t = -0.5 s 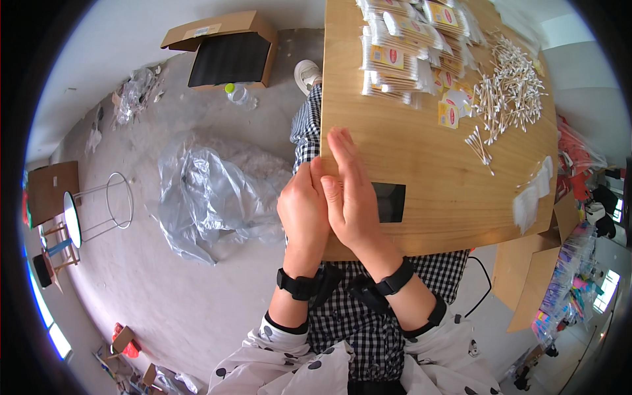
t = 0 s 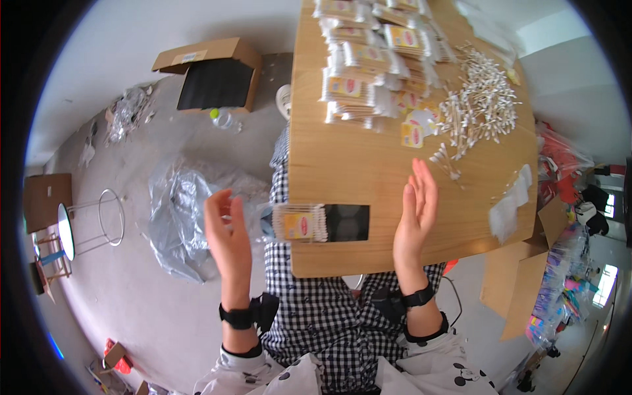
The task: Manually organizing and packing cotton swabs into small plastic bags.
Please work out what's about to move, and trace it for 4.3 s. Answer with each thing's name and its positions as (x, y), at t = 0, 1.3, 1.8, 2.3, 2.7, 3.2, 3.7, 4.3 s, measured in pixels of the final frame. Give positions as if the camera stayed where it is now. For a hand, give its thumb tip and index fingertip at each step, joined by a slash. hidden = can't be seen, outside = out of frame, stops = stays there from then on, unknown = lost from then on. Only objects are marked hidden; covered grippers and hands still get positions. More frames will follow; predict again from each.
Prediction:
small bunch of cotton swabs: (447, 163) (425, 202) (415, 214) (420, 198) (423, 205) (425, 207) (412, 208) (411, 200)
left hand: (237, 201)/(234, 195) (402, 214)/(421, 198) (386, 227)/(400, 211) (409, 228)/(416, 170) (396, 231)/(412, 205) (390, 226)/(407, 208) (390, 229)/(406, 206) (415, 238)/(403, 183)
right hand: (421, 185)/(417, 159) (451, 143)/(439, 122) (428, 196)/(427, 188) (416, 206)/(420, 172) (431, 211)/(432, 190) (438, 210)/(440, 205) (418, 206)/(419, 199) (445, 191)/(444, 185)

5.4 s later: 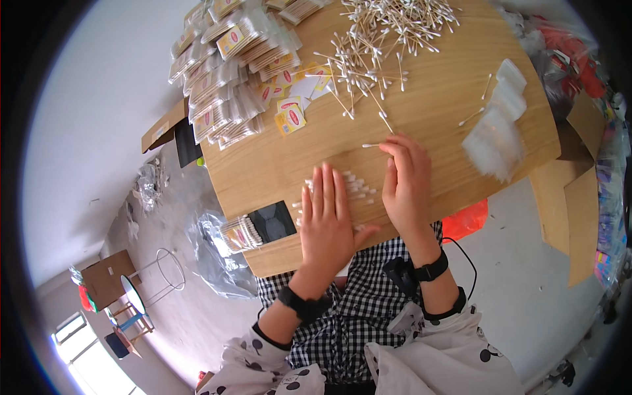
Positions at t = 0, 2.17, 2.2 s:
small bunch of cotton swabs: (346, 190) (327, 186) (327, 186)
left hand: (380, 232)/(331, 177) (275, 205)/(267, 176) (274, 207)/(266, 175)
right hand: (391, 163)/(384, 146) (396, 187)/(400, 150) (398, 187)/(399, 149)

